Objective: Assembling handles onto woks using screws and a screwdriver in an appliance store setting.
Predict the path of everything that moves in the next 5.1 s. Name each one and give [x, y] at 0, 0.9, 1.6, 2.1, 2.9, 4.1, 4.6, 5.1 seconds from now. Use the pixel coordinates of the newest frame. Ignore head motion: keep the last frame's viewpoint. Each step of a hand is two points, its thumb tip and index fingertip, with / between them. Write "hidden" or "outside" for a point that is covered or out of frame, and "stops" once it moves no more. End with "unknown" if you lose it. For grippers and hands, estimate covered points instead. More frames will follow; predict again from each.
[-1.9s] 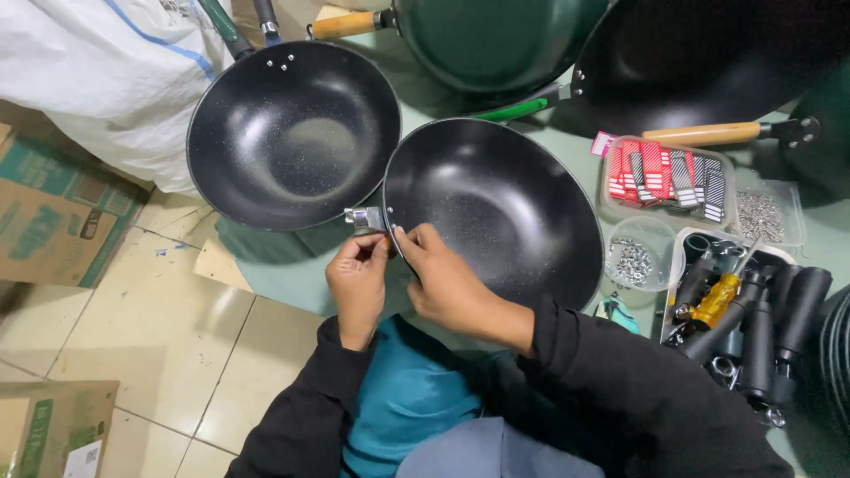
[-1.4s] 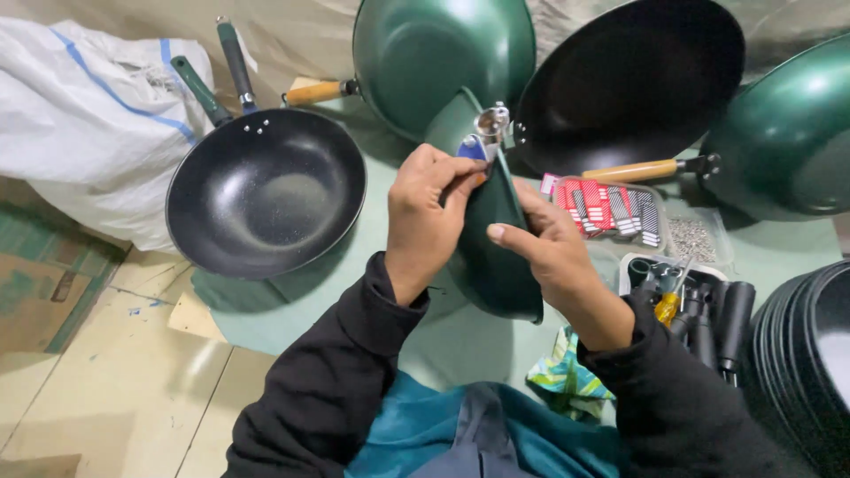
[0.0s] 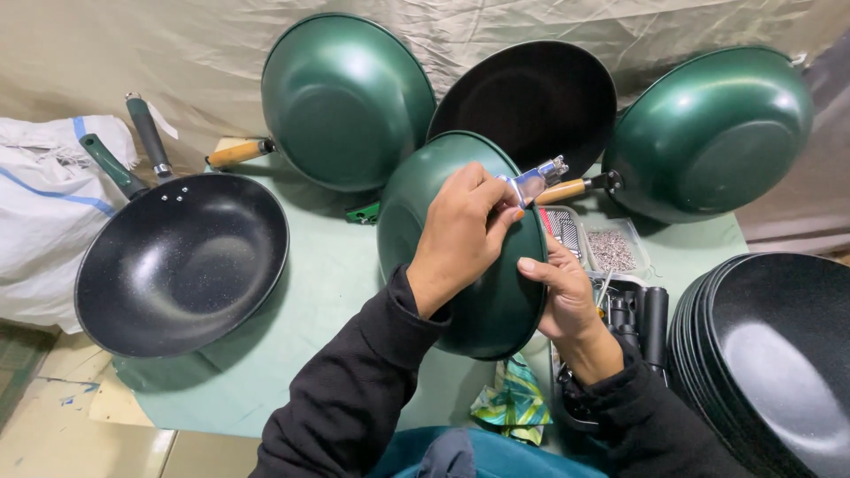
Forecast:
green wok with black interior and metal handle bracket: [462, 246] [462, 247] [462, 247] [461, 246] [452, 250] [448, 253] [395, 283] [401, 294]
left hand: [519, 209]/[512, 206] [517, 212]/[512, 209] [517, 213]/[513, 210] [516, 211]/[515, 207] [488, 202]/[493, 184] [483, 225]/[479, 172] [440, 314]/[425, 290] [470, 357]/[464, 350]
right hand: [521, 264]/[514, 233] [520, 265]/[515, 234] [523, 264]/[516, 235] [524, 266]/[516, 237] [528, 267]/[510, 234] [526, 273]/[507, 236] [492, 313]/[476, 305] [499, 320]/[484, 328]

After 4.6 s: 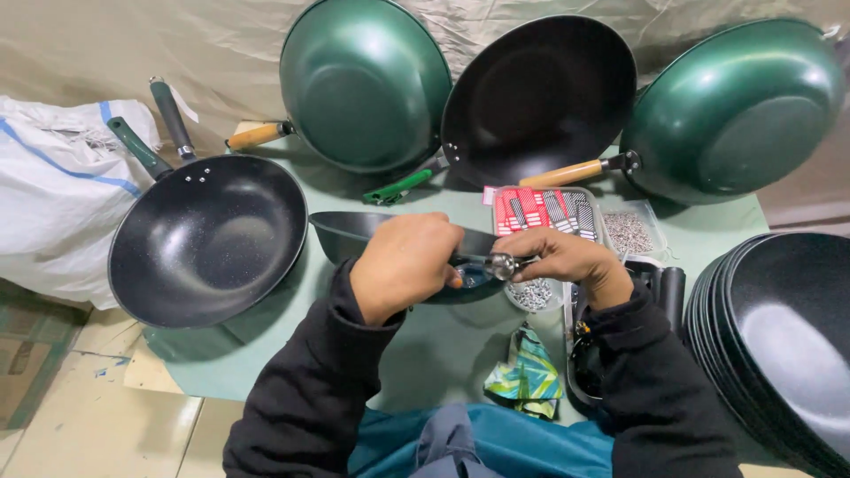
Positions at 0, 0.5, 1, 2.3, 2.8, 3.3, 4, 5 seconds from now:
green wok with black interior and metal handle bracket: [414, 252] [419, 266] [422, 268] [411, 268] stops
yellow-handled screwdriver: [583, 327] [583, 327] [583, 327] [496, 245] [433, 264] [442, 261] stops
left hand: [459, 281]/[444, 258] [486, 326]/[481, 320] [505, 311]/[500, 291] [510, 277]/[515, 236] [432, 280]/[438, 275] [448, 276]/[452, 266] [448, 272]/[453, 265] [441, 271]/[439, 260]
right hand: [510, 282]/[493, 275] [515, 292]/[501, 300] [571, 248]/[553, 241] [516, 249]/[513, 231] [517, 265]/[516, 270] [516, 258]/[515, 265] [515, 260]/[515, 266] [511, 262]/[517, 265]

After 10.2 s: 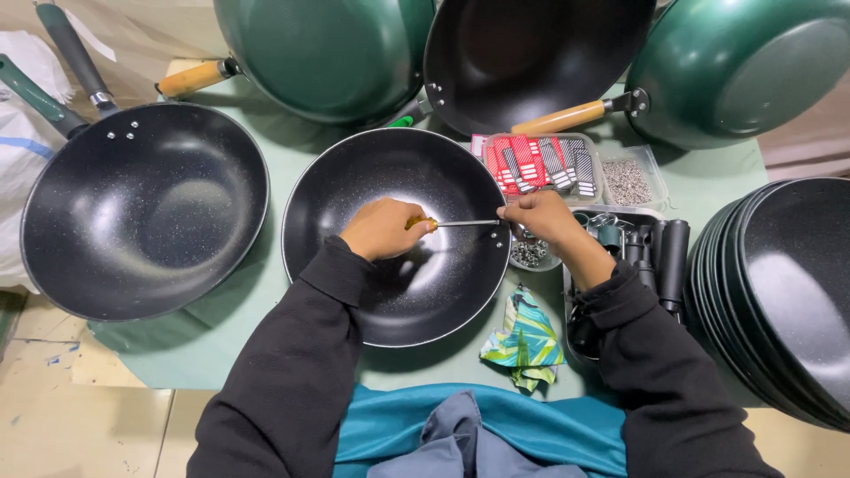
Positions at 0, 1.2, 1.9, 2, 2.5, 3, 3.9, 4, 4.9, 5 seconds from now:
yellow-handled screwdriver: [436, 224] [434, 224] [435, 225] [435, 226] [436, 224] [420, 236] [432, 234] stops
left hand: [430, 228]/[423, 230] [431, 235]/[424, 223] [436, 227]/[425, 229] [431, 227]/[425, 231] [431, 232]/[427, 222] [413, 233]/[410, 236] [428, 237]/[424, 230] [426, 240]/[420, 229] stops
right hand: [507, 211]/[511, 221] [497, 220]/[505, 223] [499, 220]/[505, 223] [499, 220]/[506, 223] [498, 219]/[506, 222] [502, 217]/[509, 217] [499, 224]/[510, 219] stops

